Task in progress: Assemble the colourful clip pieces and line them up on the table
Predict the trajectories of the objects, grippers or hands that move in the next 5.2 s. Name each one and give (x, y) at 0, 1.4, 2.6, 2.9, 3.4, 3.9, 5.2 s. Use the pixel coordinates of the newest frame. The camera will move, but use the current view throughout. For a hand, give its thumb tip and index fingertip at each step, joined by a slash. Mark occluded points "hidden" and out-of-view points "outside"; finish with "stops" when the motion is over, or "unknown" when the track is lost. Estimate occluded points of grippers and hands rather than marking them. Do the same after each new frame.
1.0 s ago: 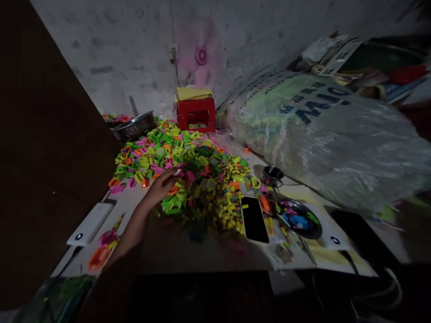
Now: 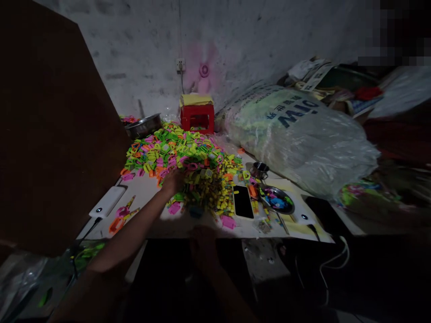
yellow-green plastic clip piece: hidden (188, 254) (186, 272) (187, 268) (194, 227) (189, 231) (189, 234)
right hand: (195, 236)/(189, 231) (197, 256)/(202, 261) (187, 283)/(188, 291) (194, 272)/(193, 282) (210, 215)/(214, 214) (205, 223)/(206, 223) (209, 242)/(204, 241)

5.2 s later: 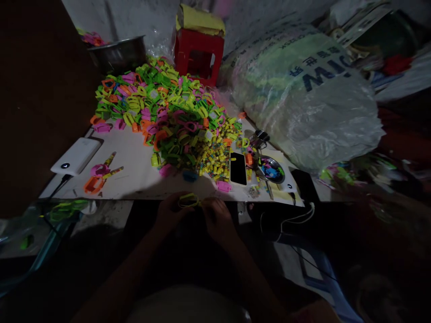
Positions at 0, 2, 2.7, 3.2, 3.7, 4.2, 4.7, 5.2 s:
yellow-green plastic clip piece: (189, 200) (113, 167) (104, 166) stops
pink plastic clip piece: (166, 170) (166, 170) (166, 175) (179, 190) (184, 199) (187, 206) (189, 217) (129, 172)
thin yellow-tipped insert: hidden hidden hidden (207, 186) (205, 197) (201, 204) (170, 183) (146, 166)
left hand: (194, 208)/(189, 194) (127, 170)/(112, 161) (166, 179)/(161, 181) (184, 193)/(178, 182) (193, 203)/(189, 191) (197, 212)/(195, 203) (196, 220)/(192, 221) (141, 175)/(130, 170)
right hand: (207, 206)/(202, 205) (198, 178)/(198, 171) (205, 184)/(197, 172) (205, 184)/(204, 179) (205, 198)/(203, 197) (204, 206)/(203, 209) (201, 220)/(198, 224) unknown

